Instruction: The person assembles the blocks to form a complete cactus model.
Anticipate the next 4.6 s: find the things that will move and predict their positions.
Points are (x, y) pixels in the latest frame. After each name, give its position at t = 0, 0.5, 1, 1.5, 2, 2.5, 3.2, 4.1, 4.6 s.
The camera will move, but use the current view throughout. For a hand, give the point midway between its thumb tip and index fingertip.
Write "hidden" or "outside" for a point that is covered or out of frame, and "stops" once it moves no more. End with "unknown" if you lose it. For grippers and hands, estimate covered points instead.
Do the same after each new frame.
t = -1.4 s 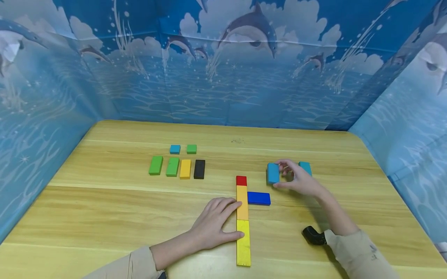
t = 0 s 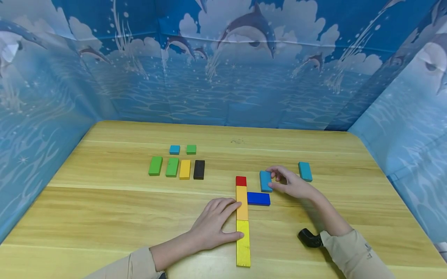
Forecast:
teal blue rectangular block: (305, 171) (305, 171) (305, 171) (305, 171) (305, 171) (305, 171) (305, 172) (305, 171) (293, 166)
right hand: (274, 178) (274, 180) (274, 181) (274, 180) (297, 163) (315, 165) (315, 169) (314, 170) (302, 166)

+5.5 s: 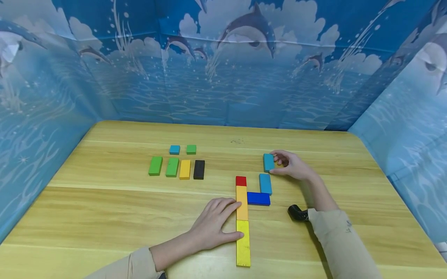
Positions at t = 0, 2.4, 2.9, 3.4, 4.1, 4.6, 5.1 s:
right hand: (277, 162) (272, 163) (272, 163) (272, 162) (274, 170) (273, 173) (273, 174)

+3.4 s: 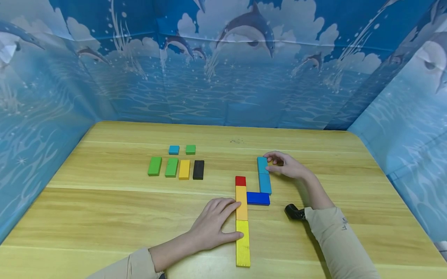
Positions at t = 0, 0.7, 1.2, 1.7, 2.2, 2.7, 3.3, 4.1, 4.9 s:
black rectangular block: (198, 170) (198, 170) (198, 170) (198, 170) (198, 170) (198, 170) (199, 170) (208, 166) (232, 162)
right hand: (272, 162) (273, 170) (272, 173) stops

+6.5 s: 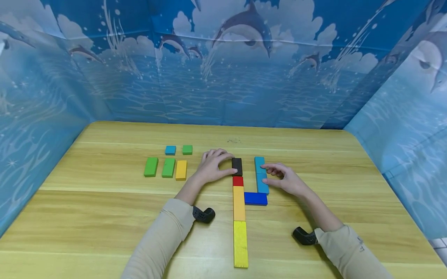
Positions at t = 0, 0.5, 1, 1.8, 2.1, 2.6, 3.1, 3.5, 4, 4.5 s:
short yellow-orange block: (181, 170) (181, 170) (181, 170) (181, 170) (181, 170) (181, 170) (181, 170) (181, 170) (181, 170) (193, 165)
left hand: (242, 163) (243, 164) (243, 165) (233, 159) (214, 160) (192, 166) (190, 169) (189, 169) (189, 169) (201, 165)

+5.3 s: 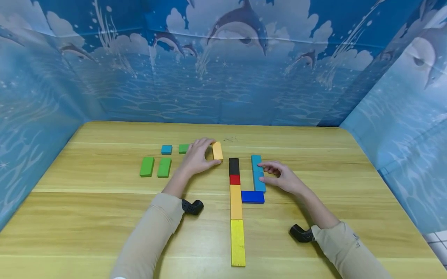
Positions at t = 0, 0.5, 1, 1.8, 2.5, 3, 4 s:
short yellow-orange block: (217, 151) (222, 148) (225, 148) (231, 149) stops
left hand: (225, 151) (231, 148) (232, 146) (236, 145) (239, 147) (239, 147) (222, 140)

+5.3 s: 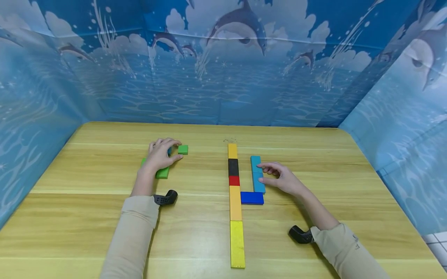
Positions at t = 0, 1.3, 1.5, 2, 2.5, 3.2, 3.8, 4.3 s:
small green square block: (183, 150) (208, 145) (213, 142) (223, 141) (225, 139) (229, 138) (230, 138) (234, 139)
left hand: (189, 149) (214, 145) (219, 142) (229, 140) (231, 138) (235, 137) (236, 138) (240, 140)

